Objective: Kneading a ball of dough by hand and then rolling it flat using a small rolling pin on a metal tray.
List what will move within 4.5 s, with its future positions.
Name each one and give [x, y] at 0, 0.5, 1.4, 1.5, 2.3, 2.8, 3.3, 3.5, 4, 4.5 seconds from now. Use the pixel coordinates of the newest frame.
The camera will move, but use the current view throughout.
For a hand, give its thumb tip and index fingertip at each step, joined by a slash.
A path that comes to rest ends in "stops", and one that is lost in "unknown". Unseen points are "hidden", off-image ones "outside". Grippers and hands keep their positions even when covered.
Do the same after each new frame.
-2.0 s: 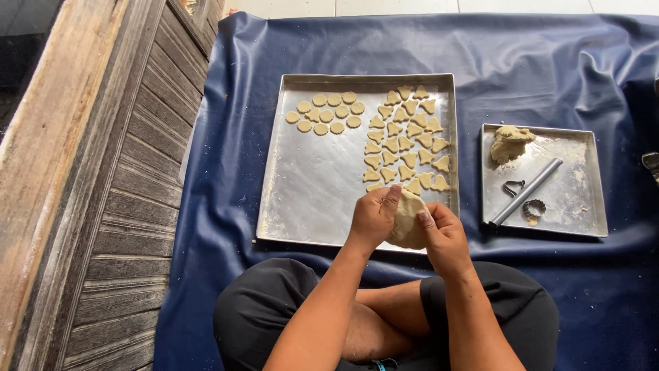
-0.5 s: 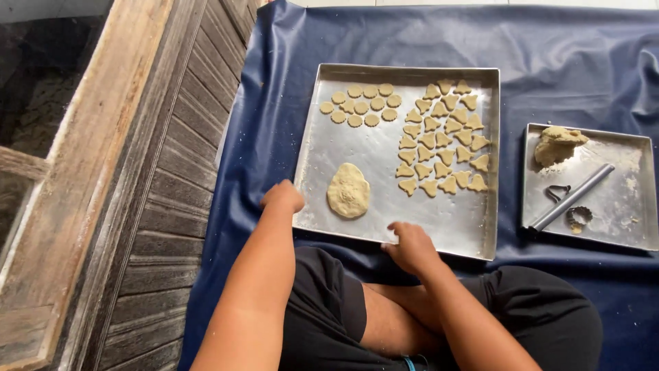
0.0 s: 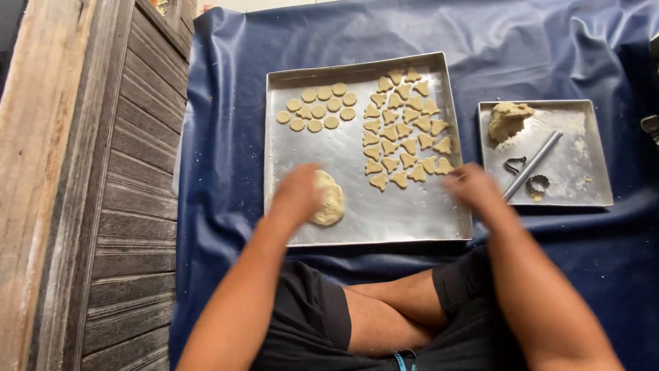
small gray rolling pin: [532, 166] [533, 160] [308, 224] [309, 218] [324, 203] [321, 193] [315, 176] [314, 171] [315, 180] [325, 197]
right hand: [446, 189]/[458, 184] [516, 184]/[532, 181] [360, 224]/[344, 214] [355, 221]/[341, 211] [329, 228]/[333, 196] [323, 213]/[335, 179] [323, 182]/[332, 158] [322, 173]/[330, 149] [323, 181]/[332, 161] [331, 220]/[341, 188]

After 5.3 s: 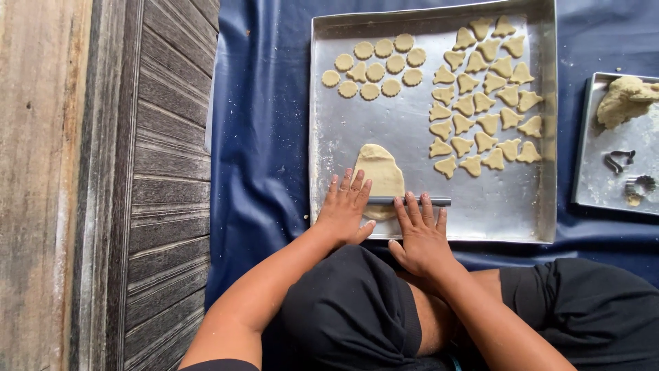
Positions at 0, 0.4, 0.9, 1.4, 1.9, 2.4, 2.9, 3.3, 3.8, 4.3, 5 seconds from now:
flattened piece of dough: [378, 182] [379, 182] [381, 184] [376, 172] [378, 173] [376, 162] [375, 169] [382, 164] [381, 172] [383, 171] [379, 164]
small gray rolling pin: [389, 201] [392, 207] [394, 209] [385, 189] [384, 175] [383, 150] [382, 162] [390, 184] [393, 202] [393, 203] [386, 158]
left hand: [372, 226]/[367, 181] [369, 234]/[373, 196] [376, 228]/[374, 190] [371, 190]/[368, 153] [369, 163]/[366, 126] [367, 123]/[374, 96] [361, 137]/[354, 108] [376, 199]/[369, 157] [367, 227]/[372, 193] [376, 226]/[374, 193] [373, 149]/[370, 111]
right hand: [393, 243]/[400, 200] [393, 248]/[402, 208] [382, 226]/[404, 194] [377, 189]/[398, 157] [380, 155]/[398, 129] [384, 117]/[406, 91] [386, 139]/[398, 119] [385, 191]/[403, 162] [378, 240]/[402, 197] [382, 234]/[403, 200] [377, 143]/[397, 111]

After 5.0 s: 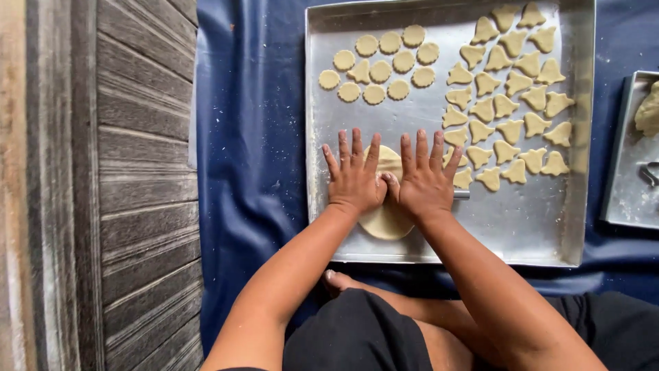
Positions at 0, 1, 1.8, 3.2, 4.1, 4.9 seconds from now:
flattened piece of dough: [387, 198] [391, 185] [394, 195] [385, 190] [392, 185] [389, 181]
small gray rolling pin: [395, 191] [401, 194] [404, 231] [386, 166] [404, 215] [399, 192]
left hand: [379, 179]/[376, 137] [384, 194]/[370, 151] [372, 253]/[380, 213] [370, 144]/[365, 106] [376, 244]/[378, 200] [382, 201]/[372, 161]
right hand: [385, 175]/[407, 137] [393, 189]/[417, 159] [388, 277]/[415, 225] [377, 131]/[398, 95] [397, 240]/[415, 200] [388, 190]/[409, 155]

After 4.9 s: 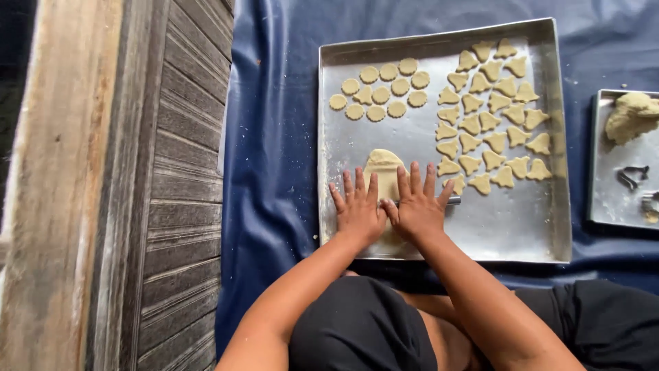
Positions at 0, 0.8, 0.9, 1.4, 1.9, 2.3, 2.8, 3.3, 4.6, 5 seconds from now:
flattened piece of dough: [386, 193] [388, 190] [391, 195] [389, 191] [388, 188] [389, 197] [389, 199] [386, 183] [387, 207] [385, 197]
small gray rolling pin: [395, 202] [391, 162] [393, 165] [392, 151] [387, 143] [390, 160] [396, 186] [386, 140] [390, 198] [393, 212]
left hand: [379, 210]/[371, 176] [374, 154]/[373, 134] [380, 174]/[373, 147] [378, 150]/[368, 120] [373, 130]/[363, 95] [377, 168]/[368, 133] [377, 227]/[374, 187] [374, 133]/[365, 103] [377, 187]/[369, 152] [380, 216]/[376, 178]
right hand: [385, 200]/[403, 170] [394, 149]/[394, 136] [393, 170]/[399, 148] [382, 143]/[394, 118] [381, 121]/[390, 91] [381, 162]/[394, 135] [391, 216]/[401, 183] [376, 128]/[386, 101] [388, 176]/[400, 152] [391, 223]/[404, 184]

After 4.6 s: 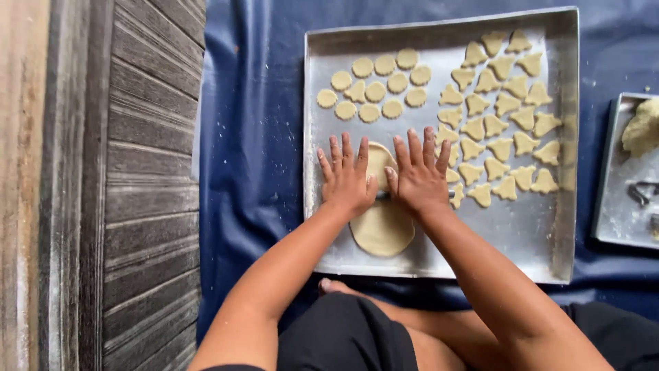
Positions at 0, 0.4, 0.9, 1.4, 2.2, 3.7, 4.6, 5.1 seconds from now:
flattened piece of dough: [382, 204] [380, 192] [381, 187] [383, 193] [379, 184] [385, 182] [379, 183] [384, 188]
small gray rolling pin: [385, 195] [388, 210] [389, 214] [389, 226] [386, 227] [394, 239] [450, 229] [642, 150]
left hand: [372, 181]/[364, 140] [373, 214]/[371, 171] [368, 233]/[367, 194] [374, 204]/[371, 160] [374, 221]/[374, 184] [374, 235]/[385, 202] [374, 130]/[367, 120] [378, 143]/[375, 124]
right hand: [384, 170]/[400, 142] [386, 222]/[402, 178] [408, 243]/[402, 203] [393, 194]/[406, 162] [385, 214]/[399, 179] [392, 226]/[402, 184] [480, 242]/[481, 228] [648, 181]/[656, 184]

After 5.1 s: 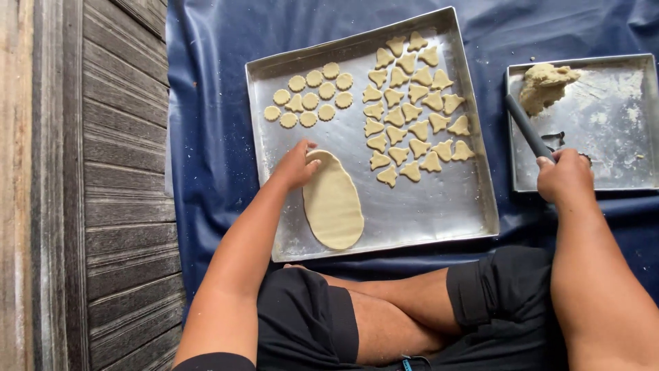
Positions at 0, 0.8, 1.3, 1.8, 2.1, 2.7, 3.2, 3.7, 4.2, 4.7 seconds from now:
flattened piece of dough: [333, 201] [334, 225] [313, 158] [327, 184] [323, 182] [323, 182] [320, 178] [326, 173] [326, 171] [323, 180]
small gray rolling pin: [531, 134] [525, 124] [525, 124] [531, 123] [475, 128] [348, 224] [346, 219] [341, 189] [343, 193] [352, 220]
left hand: [316, 163]/[313, 149] [312, 208]/[320, 204] [304, 195]/[313, 186] [330, 240]/[330, 235] [304, 215]/[304, 202] [324, 231]/[319, 221] [331, 228]/[324, 195] [325, 178]/[319, 144] [326, 184]/[314, 151] [335, 243]/[334, 203]
right hand: [545, 159]/[555, 161] [517, 153]/[546, 142] [511, 155]/[540, 144] [528, 154]/[546, 147] [489, 163]/[492, 154] [363, 230]/[353, 214] [337, 233]/[347, 202] [334, 179]/[338, 149] [334, 186]/[344, 158] [348, 249]/[350, 214]

